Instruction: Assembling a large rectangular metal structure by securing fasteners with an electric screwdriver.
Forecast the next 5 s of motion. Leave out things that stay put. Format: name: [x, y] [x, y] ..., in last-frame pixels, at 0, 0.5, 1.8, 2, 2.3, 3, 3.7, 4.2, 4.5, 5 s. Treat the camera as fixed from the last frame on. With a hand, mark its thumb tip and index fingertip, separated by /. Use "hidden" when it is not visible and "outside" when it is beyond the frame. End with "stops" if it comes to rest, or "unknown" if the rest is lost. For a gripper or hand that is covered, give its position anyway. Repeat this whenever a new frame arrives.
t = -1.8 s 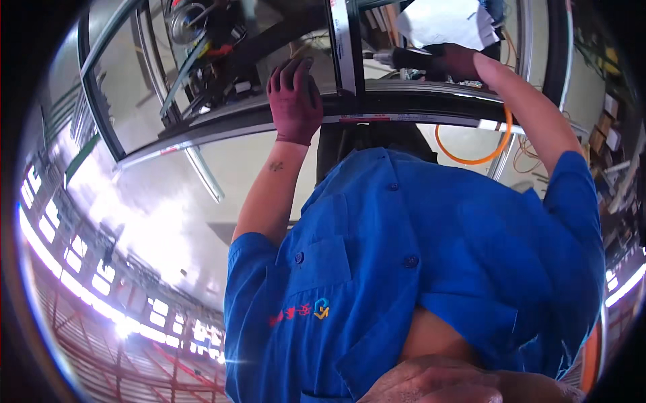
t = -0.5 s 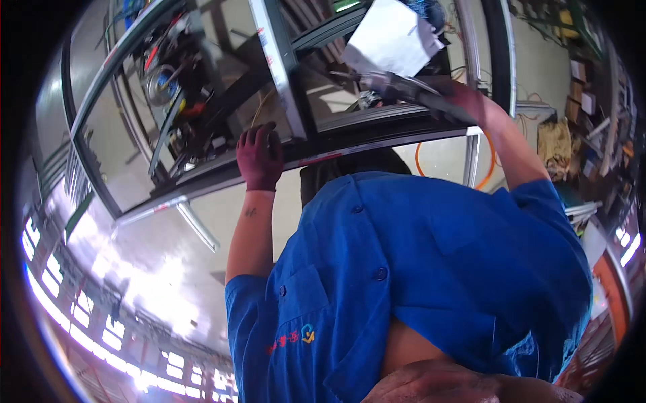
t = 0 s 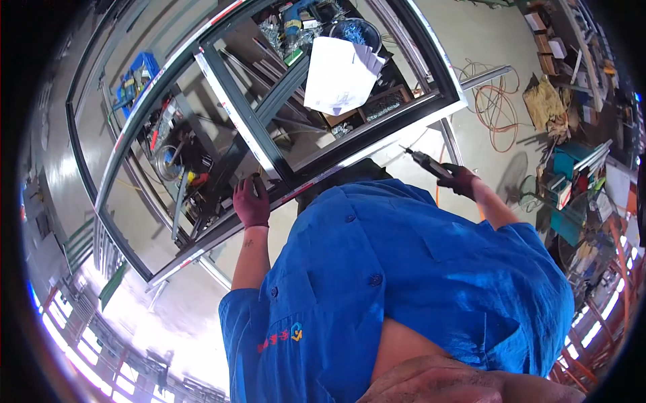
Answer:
black powered screwdriver: [432, 165] [464, 202] [422, 34] [405, 58] [418, 66] hidden hidden hidden hidden hidden
long black strip: hidden hidden hidden hidden hidden hidden [235, 215] [193, 241] [193, 243] [184, 236]
long black strip: hidden hidden hidden hidden hidden hidden hidden [111, 185] [111, 185] [111, 164]
left hand: [257, 180]/[256, 177] [254, 179]/[252, 178] [263, 197]/[258, 193] [271, 197]/[259, 187] [287, 202]/[270, 184] [283, 204]/[273, 193] [258, 198]/[260, 194] [199, 232]/[195, 228] [186, 239]/[179, 235] [187, 240]/[178, 234]
right hand: [439, 184]/[439, 167] [472, 217]/[471, 214] [432, 36]/[429, 30] [421, 43]/[415, 45] [434, 47]/[428, 50] [447, 54]/[442, 42] [277, 179]/[269, 158] [244, 189]/[249, 180] [235, 145]/[235, 136] [152, 69]/[148, 57]

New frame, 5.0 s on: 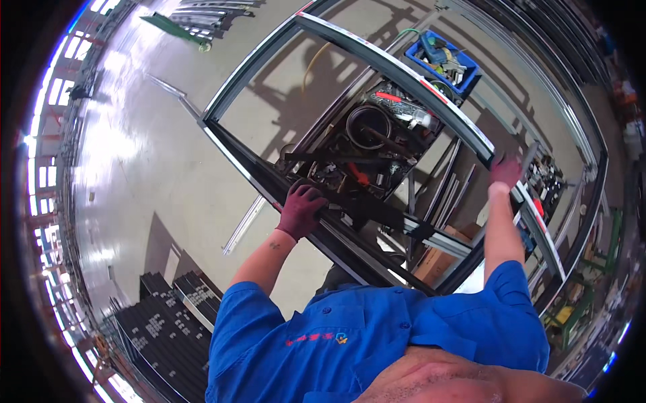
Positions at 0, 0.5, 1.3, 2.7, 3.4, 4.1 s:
long black strip: [331, 220] [329, 223] [321, 223] [390, 180] [392, 180] hidden
long black strip: [409, 86] [375, 128] [342, 231] [395, 182] [398, 181] hidden
left hand: [318, 214]/[325, 204] [319, 210]/[325, 189] [306, 202]/[313, 193] [413, 198]/[418, 190] [393, 226]/[406, 204] [424, 277]/[432, 257]
right hand: [504, 145]/[514, 137] [449, 210]/[456, 197] [409, 296]/[413, 265] [396, 376]/[404, 377] [395, 359]/[400, 359] [345, 357]/[346, 354]

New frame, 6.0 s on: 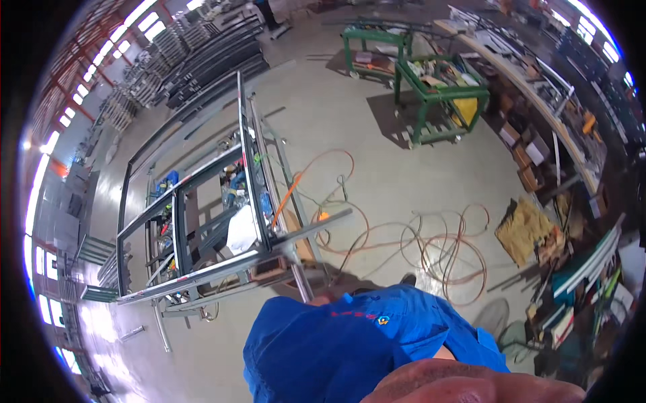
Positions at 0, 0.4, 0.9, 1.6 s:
left hand: [350, 288]/[347, 284] [363, 242]/[363, 240] [338, 159]/[336, 158] [329, 174]/[333, 183]
right hand: [494, 308]/[487, 311] [472, 205]/[470, 206] [419, 149]/[420, 148] [369, 82]/[368, 83]

